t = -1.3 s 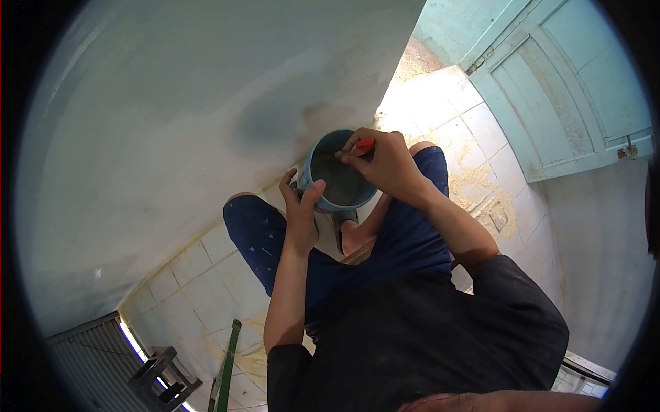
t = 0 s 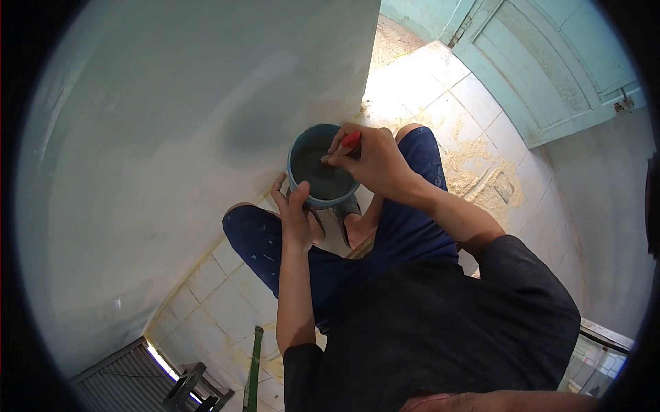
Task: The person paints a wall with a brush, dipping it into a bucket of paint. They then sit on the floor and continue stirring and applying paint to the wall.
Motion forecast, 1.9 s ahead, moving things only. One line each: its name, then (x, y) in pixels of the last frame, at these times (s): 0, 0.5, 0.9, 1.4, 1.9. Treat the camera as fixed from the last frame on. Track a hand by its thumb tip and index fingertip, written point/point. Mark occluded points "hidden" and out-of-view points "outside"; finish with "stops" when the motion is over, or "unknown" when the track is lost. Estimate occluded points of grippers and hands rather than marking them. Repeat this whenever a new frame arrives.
blue plastic paint bucket: (323, 167) (325, 168) (325, 167) (343, 116) (363, 89)
paintbrush with red-tipped handle: (339, 150) (337, 151) (357, 147) (424, 78) (426, 63)
left hand: (300, 183)/(285, 174) (300, 183)/(285, 175) (302, 181)/(288, 175) (306, 114)/(317, 117) (338, 73)/(343, 88)
right hand: (336, 157)/(338, 147) (334, 160)/(340, 150) (353, 155)/(359, 146) (415, 83)/(421, 77) (421, 64)/(423, 62)

